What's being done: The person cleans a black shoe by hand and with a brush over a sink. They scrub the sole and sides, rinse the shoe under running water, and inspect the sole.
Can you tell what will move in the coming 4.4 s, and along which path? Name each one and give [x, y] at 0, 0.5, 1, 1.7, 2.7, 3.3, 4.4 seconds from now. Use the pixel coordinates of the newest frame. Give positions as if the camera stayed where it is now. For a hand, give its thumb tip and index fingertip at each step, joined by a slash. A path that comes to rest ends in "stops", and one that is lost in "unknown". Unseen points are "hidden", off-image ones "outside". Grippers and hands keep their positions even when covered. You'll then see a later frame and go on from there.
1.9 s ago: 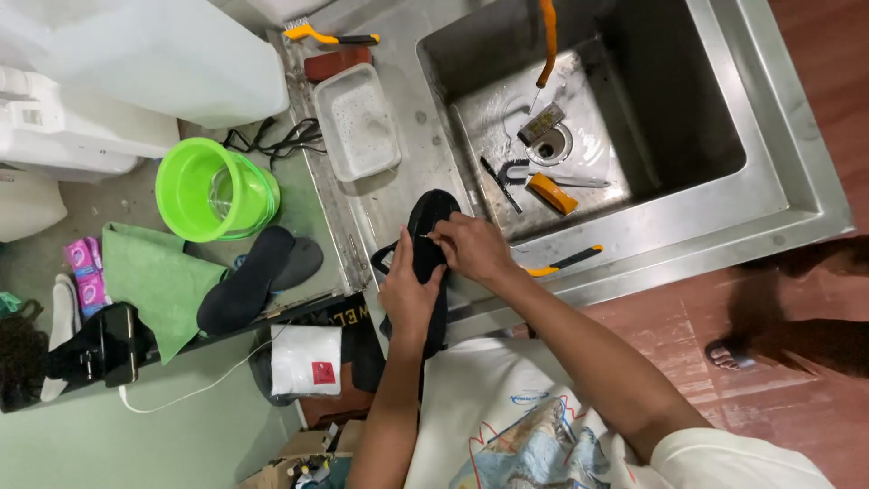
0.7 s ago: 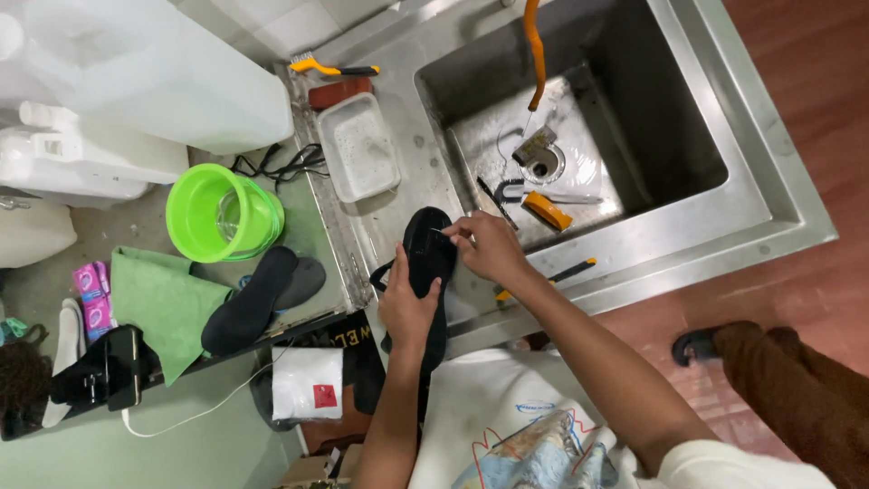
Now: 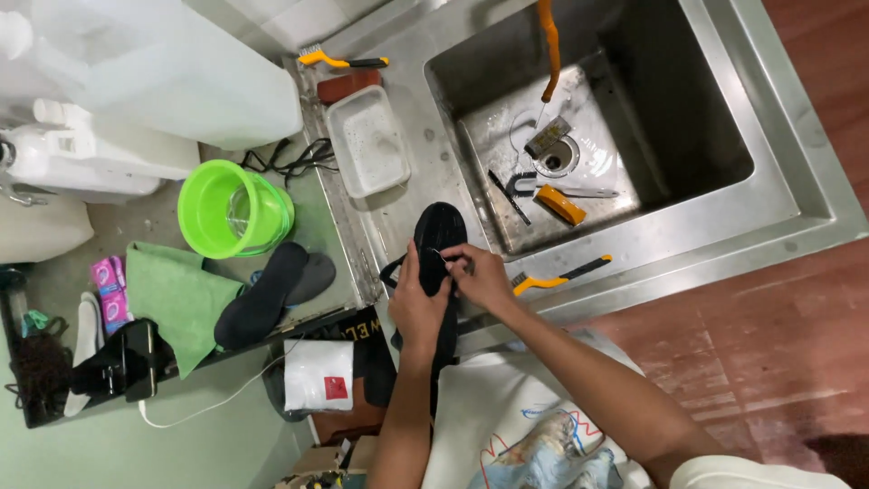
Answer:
thin metal pick: [444, 259] [441, 257] [441, 257] [463, 249] [445, 255] [444, 260] [520, 257]
left hand: [447, 282]/[411, 240] [447, 281]/[412, 240] [446, 283]/[412, 241] [445, 280]/[410, 239] [448, 282]/[412, 241] [446, 283]/[413, 239] [442, 248]/[429, 234]
right hand: [450, 267]/[441, 254] [449, 266]/[438, 253] [449, 265]/[439, 252] [470, 261]/[459, 247] [451, 264]/[441, 254] [449, 271]/[443, 259] [524, 265]/[517, 254]

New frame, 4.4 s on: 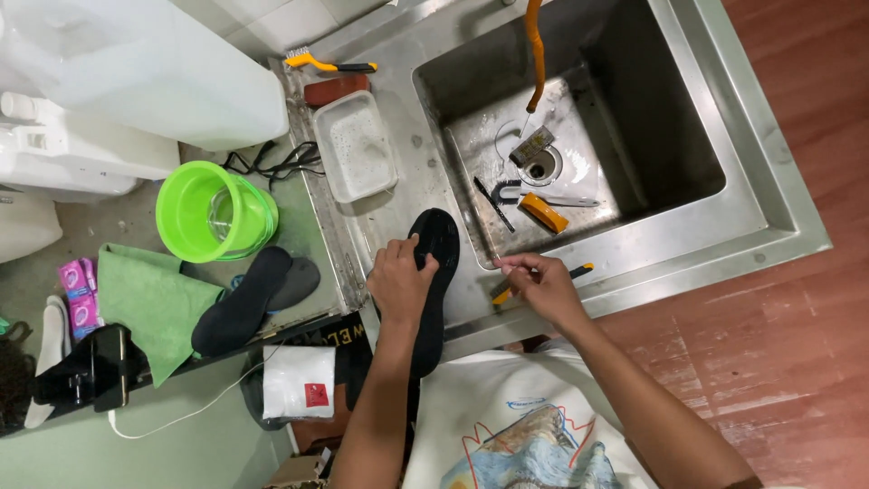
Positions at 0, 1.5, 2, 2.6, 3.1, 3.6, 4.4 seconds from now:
thin metal pick: [505, 265] [477, 288] [450, 286] [436, 268] [443, 273] [434, 262] hidden
left hand: [428, 255]/[415, 241] [413, 247]/[408, 246] [423, 280]/[411, 239] [419, 270]/[411, 238] [418, 265]/[410, 238] stops
right hand: [509, 273]/[502, 262] [490, 291]/[471, 286] [475, 299]/[445, 278] [441, 273]/[434, 265] [444, 278]/[432, 263] [446, 263]/[437, 259] [468, 193]/[460, 188]

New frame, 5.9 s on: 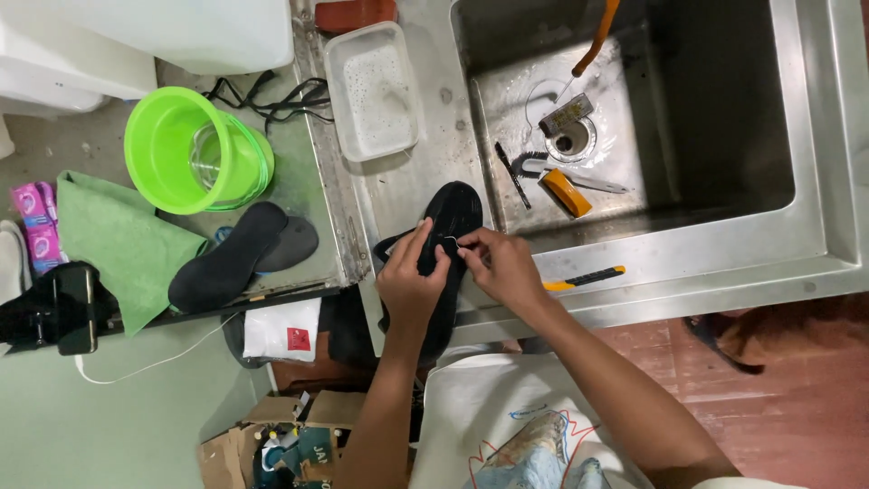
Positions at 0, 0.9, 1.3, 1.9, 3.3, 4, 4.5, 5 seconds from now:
right hand: [462, 255]/[458, 243] [459, 249]/[456, 245] [458, 246]/[459, 243] [458, 250]/[455, 248] [484, 257]/[481, 256] [464, 246]/[459, 241] [463, 248]/[459, 244] [460, 251]/[458, 249]

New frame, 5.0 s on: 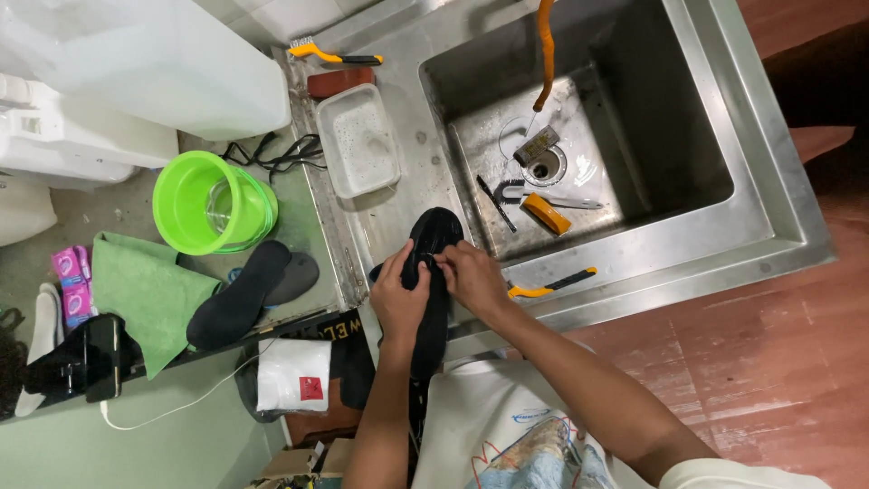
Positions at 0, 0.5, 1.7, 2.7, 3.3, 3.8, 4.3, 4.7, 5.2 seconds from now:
right hand: [444, 268]/[442, 266] [451, 267]/[445, 263] [444, 264]/[437, 264] [440, 270]/[437, 264] [440, 270]/[438, 264] [438, 271]/[437, 266] [429, 275]/[426, 274] [440, 274]/[436, 267] [436, 274]/[433, 269]

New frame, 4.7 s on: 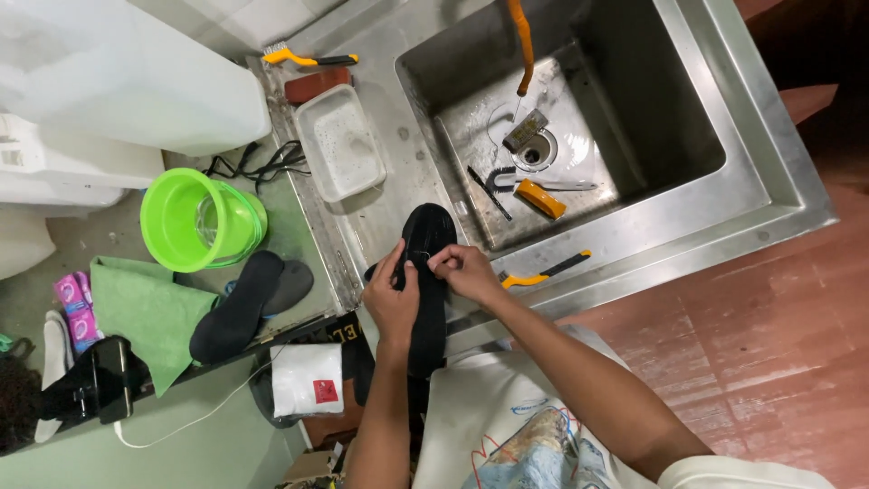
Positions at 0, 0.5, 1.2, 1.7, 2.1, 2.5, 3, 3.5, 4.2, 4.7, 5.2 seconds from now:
black shoe: [426, 289] [426, 289] [427, 288] [426, 287] [406, 286] [401, 287] [410, 311] [424, 317] [424, 290] [441, 280] [448, 276]
thin metal pick: [428, 257] [425, 258] [501, 245] [585, 233] [657, 222] stops
yellow and black wire brush: [543, 276] [543, 276] [543, 276] [543, 276] [537, 277] [500, 274] [461, 345] [493, 352] [417, 313] [425, 293] [429, 261]
left hand: [406, 264]/[403, 240] [405, 265]/[402, 240] [407, 262]/[403, 238] [418, 276]/[399, 261] [391, 281]/[371, 266] [385, 300]/[373, 279] [384, 329]/[389, 310] [401, 349]/[386, 309] [412, 292]/[408, 276] [412, 272]/[421, 257] [423, 262]/[427, 237]
right hand: [433, 269]/[429, 262] [429, 269]/[426, 265] [511, 250]/[507, 245] [625, 251]/[627, 232] [549, 282]/[546, 271] [532, 282]/[519, 258] [513, 343]/[480, 306] [547, 352]/[517, 315] [477, 320]/[443, 278] [481, 300]/[448, 250] [474, 278]/[445, 231]

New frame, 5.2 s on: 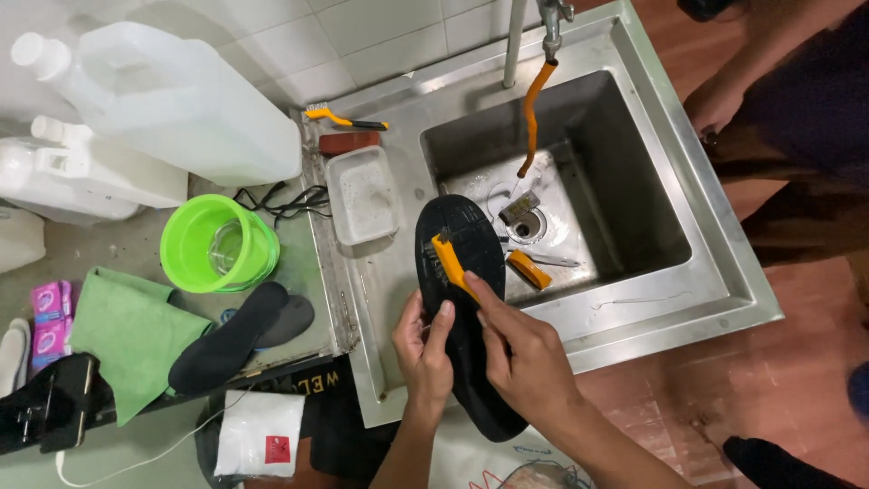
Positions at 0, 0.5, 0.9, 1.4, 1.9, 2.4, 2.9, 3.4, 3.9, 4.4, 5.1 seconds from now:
black shoe: [467, 318] [447, 301] [457, 304] [530, 273] [527, 274] [543, 281] [542, 282] [530, 281] [525, 281] [549, 291] [543, 278]
yellow and black wire brush: [477, 295] [445, 272] [452, 256] [536, 181] [574, 169] [567, 188] [575, 190] [593, 203] [590, 211] [628, 166] [599, 201]
left hand: [447, 302]/[450, 282] [425, 279]/[433, 262] [438, 278]/[450, 266] [511, 247]/[512, 231] [507, 237]/[510, 219] [533, 242]/[527, 259] [533, 240]/[540, 236] [520, 238]/[528, 228] [518, 244]/[524, 235] [539, 249]/[549, 243] [530, 242]/[536, 230]
right hand: [491, 322]/[472, 277] [476, 309]/[458, 261] [479, 297]/[466, 252] [536, 246]/[520, 204] [577, 236]/[553, 197] [579, 241]/[545, 223] [585, 243]/[554, 223] [602, 252]/[571, 230] [597, 257]/[569, 233] [620, 231]/[604, 204] [603, 255]/[576, 231]

